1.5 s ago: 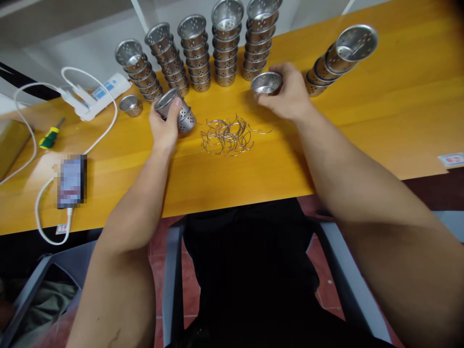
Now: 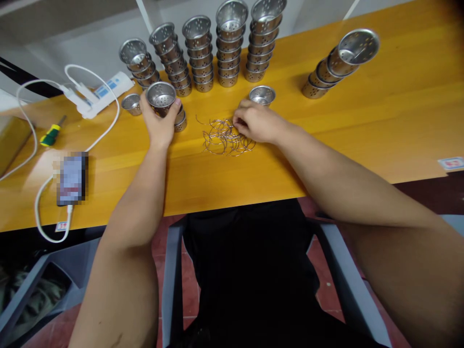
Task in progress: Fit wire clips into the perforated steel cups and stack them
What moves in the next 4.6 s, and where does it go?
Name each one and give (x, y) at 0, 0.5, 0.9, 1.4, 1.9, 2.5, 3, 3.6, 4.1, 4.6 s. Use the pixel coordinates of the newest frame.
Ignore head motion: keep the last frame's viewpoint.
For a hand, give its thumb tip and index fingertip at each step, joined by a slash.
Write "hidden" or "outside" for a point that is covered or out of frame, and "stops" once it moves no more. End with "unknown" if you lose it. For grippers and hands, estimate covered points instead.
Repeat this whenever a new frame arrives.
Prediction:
perforated steel cup: (161, 99) (208, 113) (211, 96) (213, 110) (216, 115) (221, 117) (222, 118) (224, 118) (220, 118) (220, 119)
curved wire clip: hidden hidden hidden (240, 97) (234, 104) (234, 99) (234, 107) (226, 114) (223, 119) (221, 121)
left hand: (173, 106)/(161, 97) (219, 130)/(204, 97) (218, 111)/(202, 86) (215, 127)/(209, 96) (228, 132)/(214, 102) (231, 135)/(220, 102) (232, 139)/(220, 103) (232, 137)/(224, 108) (230, 138)/(223, 107) (233, 133)/(222, 108)
right hand: (233, 124)/(230, 127) (224, 130)/(225, 132) (230, 119)/(231, 120) (233, 105)/(242, 103) (221, 107)/(224, 105) (222, 104)/(226, 101) (219, 112)/(225, 111) (218, 108)/(226, 113) (230, 126)/(231, 118) (226, 132)/(230, 123)

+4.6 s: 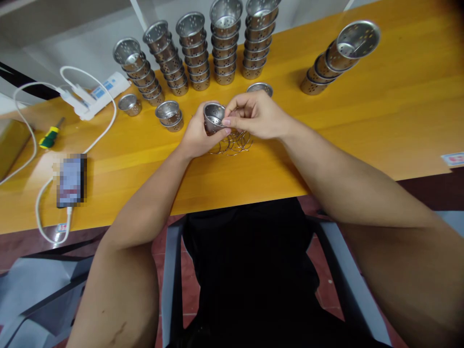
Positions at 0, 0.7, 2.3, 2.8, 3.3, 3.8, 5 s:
perforated steel cup: (215, 118) (211, 113) (345, 99) (352, 94) stops
stack of clipped steel cups: (338, 58) (338, 58) (338, 58) (338, 58) (353, 51) (370, 43) (369, 44)
left hand: (230, 132)/(219, 106) (223, 128)/(212, 96) (223, 129)/(215, 99) (223, 130)/(217, 102) (223, 132)/(218, 105) (224, 133)/(220, 107) (219, 127)/(208, 94)
right hand: (220, 132)/(226, 121) (213, 133)/(219, 122) (318, 111)/(355, 77) (268, 114)/(282, 100) unknown

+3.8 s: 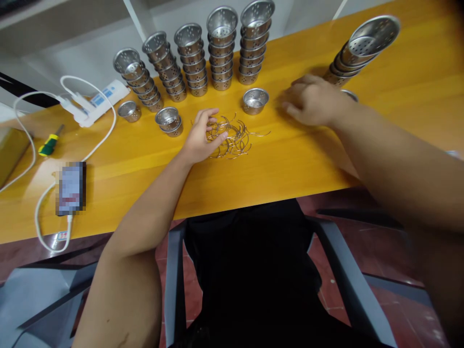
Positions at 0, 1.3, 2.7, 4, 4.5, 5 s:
perforated steel cup: (254, 101) hidden (201, 112) (215, 122) (209, 122) (212, 125)
curved wire clip: hidden hidden (232, 107) (220, 114) (217, 118) hidden
left hand: (223, 137)/(218, 112) (218, 131)/(206, 100) (214, 126)/(183, 86) (226, 139)/(210, 106) (216, 127)/(213, 112) (220, 137)/(216, 113)

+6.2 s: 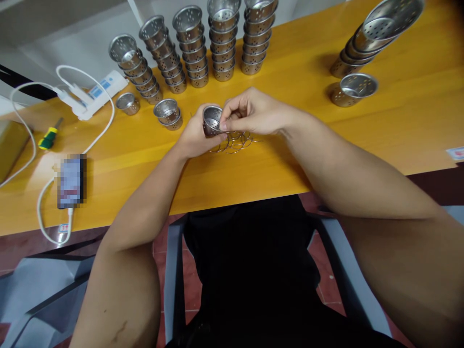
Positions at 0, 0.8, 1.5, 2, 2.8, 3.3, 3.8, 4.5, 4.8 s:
perforated steel cup: (214, 121) (207, 112) (224, 107) (383, 70) (368, 80) stops
perforated steel cup: (167, 110) (167, 110) (167, 110) (167, 110) (167, 110) (169, 107) (174, 105) (193, 102) (195, 103)
curved wire clip: (215, 126) (209, 117) hidden hidden hidden hidden hidden hidden hidden
left hand: (228, 141)/(218, 109) (223, 125)/(208, 97) (227, 137)/(212, 91) (226, 126)/(216, 93) (208, 109)/(191, 77) (183, 107)/(162, 94) (191, 106)/(175, 95) (209, 121)/(186, 85) (209, 124)/(185, 88)
right hand: (215, 137)/(222, 129) (213, 129)/(213, 118) (215, 127)/(210, 92) (357, 86)/(378, 61) (343, 104)/(387, 62) (259, 128)/(263, 122) (223, 122)/(232, 118) (227, 116)/(234, 113) (220, 110)/(227, 104)

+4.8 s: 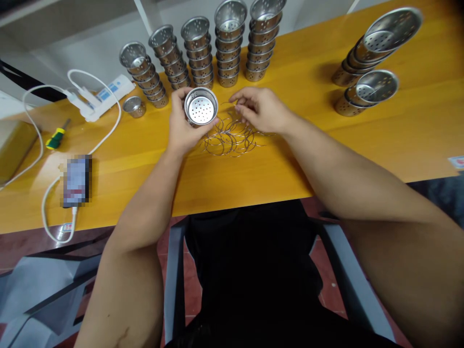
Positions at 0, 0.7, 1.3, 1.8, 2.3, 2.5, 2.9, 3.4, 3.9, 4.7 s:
perforated steel cup: (201, 107) (201, 112) (216, 119) (218, 121) (213, 122) (213, 121) (213, 121) (214, 122) (208, 116) (212, 118)
curved wire clip: (234, 105) (233, 103) (227, 109) (222, 117) (217, 123) (214, 125) (214, 125) (215, 126) (216, 116) (211, 121)
left hand: (213, 128)/(191, 93) (219, 129)/(198, 100) (225, 138)/(213, 105) (230, 140)/(216, 108) (224, 136)/(216, 110) (229, 137)/(216, 110) (227, 138)/(215, 110) (227, 141)/(216, 111) (223, 131)/(208, 102) (223, 135)/(211, 103)
right hand: (224, 114)/(232, 109) (219, 115)/(231, 105) (214, 112)/(220, 112) (213, 115)/(217, 110) (218, 128)/(224, 120) (213, 133)/(225, 122) (214, 135)/(225, 125) (220, 137)/(223, 127) (219, 127)/(216, 111) (213, 140)/(209, 128)

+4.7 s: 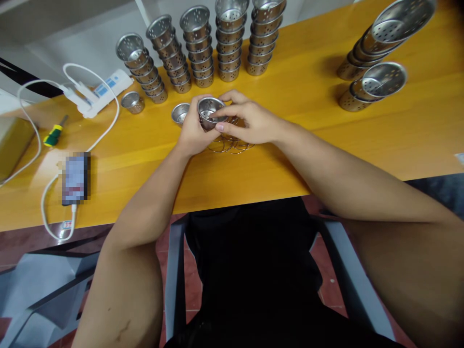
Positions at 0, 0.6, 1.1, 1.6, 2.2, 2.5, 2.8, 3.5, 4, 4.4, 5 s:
perforated steel cup: (212, 113) (216, 114) (258, 67) (428, 61) (396, 72) (398, 70) (393, 75) (398, 73) stops
perforated steel cup: (181, 114) (181, 114) (181, 114) (181, 114) (181, 114) (181, 114) (181, 114) (186, 103) (202, 104) (206, 102) (203, 110)
curved wire clip: hidden hidden hidden hidden (270, 129) (270, 129) (270, 129) (254, 130) (258, 127) (259, 117) (237, 100)
left hand: (223, 131)/(211, 98) (228, 131)/(213, 93) (228, 138)/(215, 95) (227, 129)/(216, 99) (226, 131)/(218, 103) (223, 128)/(215, 100) (211, 111)/(197, 83) (201, 110)/(179, 83) (213, 120)/(194, 82) (221, 118)/(199, 89) (223, 122)/(202, 96)
right hand: (213, 136)/(209, 124) (212, 138)/(209, 95) (244, 106)/(251, 50) (382, 110)/(447, 39) (350, 115)/(416, 42) (368, 109)/(431, 28) (340, 86)/(385, 57) (252, 128)/(250, 133) (255, 126)/(248, 127) (256, 113)/(252, 108) (224, 108)/(233, 106)

